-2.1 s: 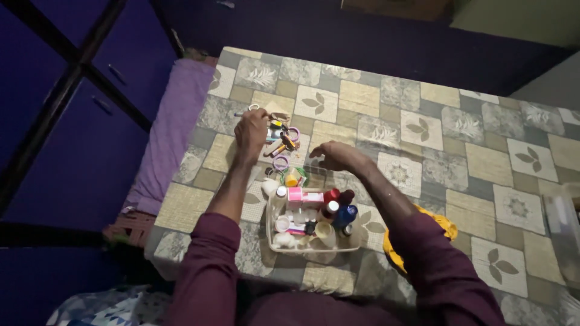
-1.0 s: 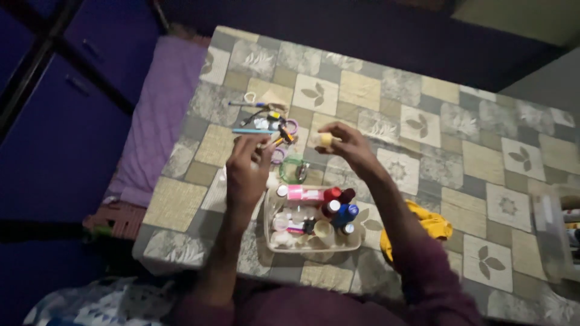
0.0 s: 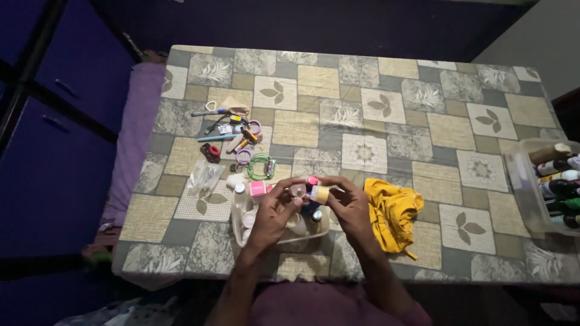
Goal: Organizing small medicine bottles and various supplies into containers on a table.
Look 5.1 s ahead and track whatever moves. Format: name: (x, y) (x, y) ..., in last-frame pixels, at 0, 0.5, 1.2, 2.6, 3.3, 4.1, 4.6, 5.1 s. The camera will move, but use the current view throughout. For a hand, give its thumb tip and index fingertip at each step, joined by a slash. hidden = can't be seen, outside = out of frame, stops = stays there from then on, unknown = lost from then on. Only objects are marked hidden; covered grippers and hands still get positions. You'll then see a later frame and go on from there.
small yellow bottle cap: (321, 194) (319, 198) (321, 202) (318, 227) hidden hidden hidden (330, 231)
clear plastic measuring cup: (298, 190) (301, 195) (292, 208) hidden hidden hidden hidden hidden
left hand: (302, 200)/(303, 180) (297, 203)/(300, 181) (296, 217)/(295, 198) (263, 227)/(266, 213) (276, 233)/(275, 225) (290, 230)/(282, 229) (293, 229)/(288, 225) (299, 226)/(303, 221)
right hand: (324, 193)/(321, 180) (322, 196)/(322, 188) (318, 199)/(311, 187) (304, 223)/(303, 222) (309, 234)/(308, 229) (301, 235)/(305, 230) (303, 233)/(306, 228) (312, 227)/(309, 223)

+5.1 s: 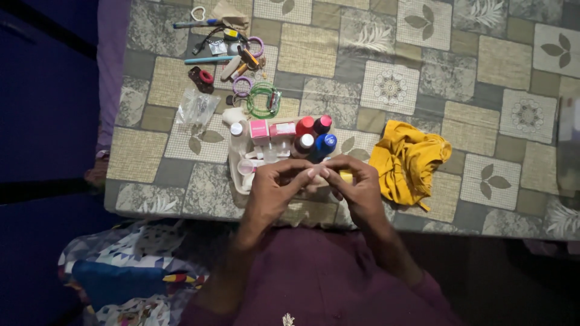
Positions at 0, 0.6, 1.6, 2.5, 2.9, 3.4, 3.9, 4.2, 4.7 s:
small yellow bottle cap: (345, 177) (358, 180) (366, 181) hidden hidden hidden (371, 175) (373, 175) (366, 181)
small round white lid: (318, 171) hidden hidden (334, 166) (336, 167) (341, 167) (342, 162) (339, 165) (334, 161)
left hand: (311, 173)/(316, 165) (315, 174)/(309, 160) (320, 162)/(326, 171) (326, 160)/(333, 173) (336, 163)/(333, 158) (336, 167)/(337, 158) (336, 162)/(339, 158) (331, 161)/(339, 162) (328, 161)/(333, 159)
right hand: (326, 173)/(323, 167) (341, 174)/(338, 166) (347, 166)/(342, 175) (348, 170)/(337, 177) (345, 170)/(335, 168) (349, 168)/(343, 164) (349, 162)/(344, 168) (352, 165)/(346, 167) (348, 169)/(344, 160)

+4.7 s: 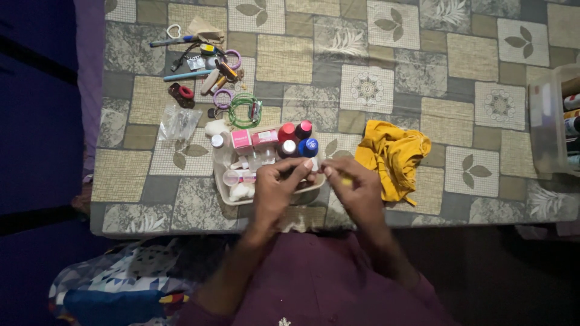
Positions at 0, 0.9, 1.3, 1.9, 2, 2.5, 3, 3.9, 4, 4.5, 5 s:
small yellow bottle cap: (346, 181) hidden hidden hidden (456, 161) (423, 157) (430, 158) hidden hidden hidden outside
small round white lid: (314, 165) (325, 169) (331, 175) (424, 155) (435, 147) hidden hidden (520, 184) (532, 186) (550, 182) (571, 174)
yellow cloth: (393, 158) (393, 158) (393, 158) (393, 158) (404, 161) (386, 160) (390, 156) (395, 143) stops
left hand: (308, 165)/(313, 163) (319, 169)/(316, 159) (332, 176)/(323, 177) (386, 155)/(386, 167) (409, 151)/(381, 143) (378, 150)/(382, 144) (372, 145)/(378, 144) (502, 171)/(498, 163) (524, 179)/(519, 182) (537, 170)/(532, 171) (574, 174)/(570, 163)
right hand: (327, 172)/(323, 163) (330, 169)/(328, 168) (343, 180)/(337, 178) (434, 158)/(424, 161) (442, 149)/(439, 146) (405, 151)/(405, 149) (416, 146)/(418, 143) (525, 190)/(539, 188) (535, 195)/(554, 191) (558, 195)/(575, 190) (574, 175)/outside

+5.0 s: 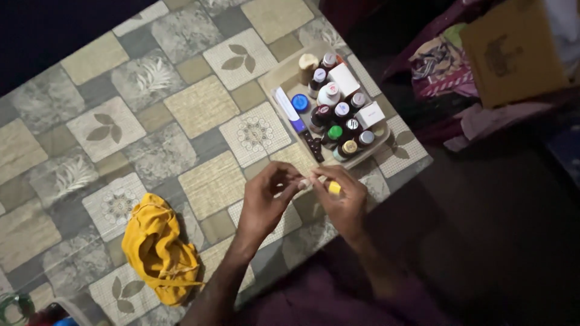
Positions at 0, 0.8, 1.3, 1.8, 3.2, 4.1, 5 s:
small yellow bottle cap: (333, 187) (281, 194) (281, 193) (276, 200) hidden outside outside
small round white lid: (304, 184) hidden hidden (299, 71) hidden hidden hidden
left hand: (304, 184)/(297, 173) (303, 74)/(304, 75) (300, 93)/(306, 63) (293, 81)/(294, 62) outside outside outside
right hand: (310, 181)/(313, 171) (272, 195)/(271, 187) (262, 191)/(265, 184) (276, 204)/(270, 194) (92, 300)/(96, 294) outside outside

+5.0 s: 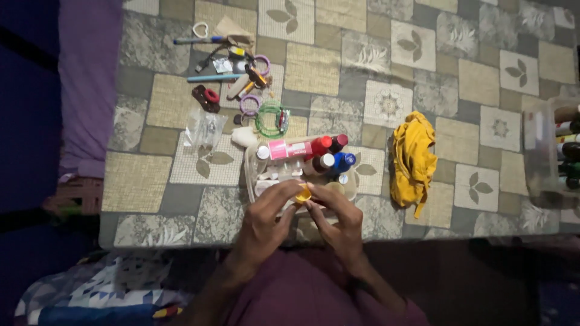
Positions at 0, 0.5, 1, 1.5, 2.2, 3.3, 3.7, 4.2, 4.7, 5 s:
small yellow bottle cap: (303, 195) (303, 173) (310, 171) (312, 177) stops
small green foil pill strip: (284, 120) (284, 120) (284, 120) (292, 114) (305, 105) (346, 173) (340, 171) (338, 165) (323, 172) hidden
left hand: (297, 207)/(300, 184) (298, 189)/(301, 173) (309, 192)/(317, 168) (307, 114)/(305, 110) (311, 114)/(308, 102) (337, 170)/(330, 153) (338, 176)/(327, 163) (336, 175)/(330, 165) (322, 178)/(320, 167) (304, 195)/(306, 186)
right hand: (308, 203)/(312, 183) (309, 196)/(307, 179) (322, 195)/(321, 180) (380, 189)/(382, 180) (418, 171)/(413, 166) (368, 176)/(358, 161) (349, 186)/(352, 169) (349, 171)/(347, 161) (327, 187)/(329, 179) (332, 183)/(331, 175)

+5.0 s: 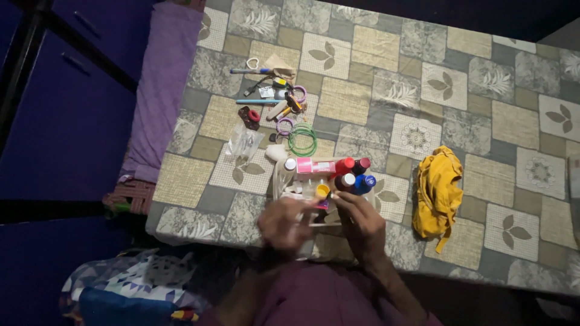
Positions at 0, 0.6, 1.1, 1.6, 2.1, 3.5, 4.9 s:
dark red and silver blister pack: (248, 118) (243, 114) (247, 124) (394, 198) (418, 204) (421, 205) (409, 202)
left hand: (309, 211)/(311, 203) (253, 128)/(245, 123) (229, 133)/(233, 128) (374, 197)/(380, 200) (393, 204)/(400, 210) (398, 206)/(399, 191) (393, 203)/(388, 187)
right hand: (339, 206)/(338, 197) (358, 213)/(362, 215) (377, 206)/(371, 215) (409, 201)/(398, 200) (427, 209)/(421, 209) (432, 212)/(434, 199) (422, 203)/(422, 199)

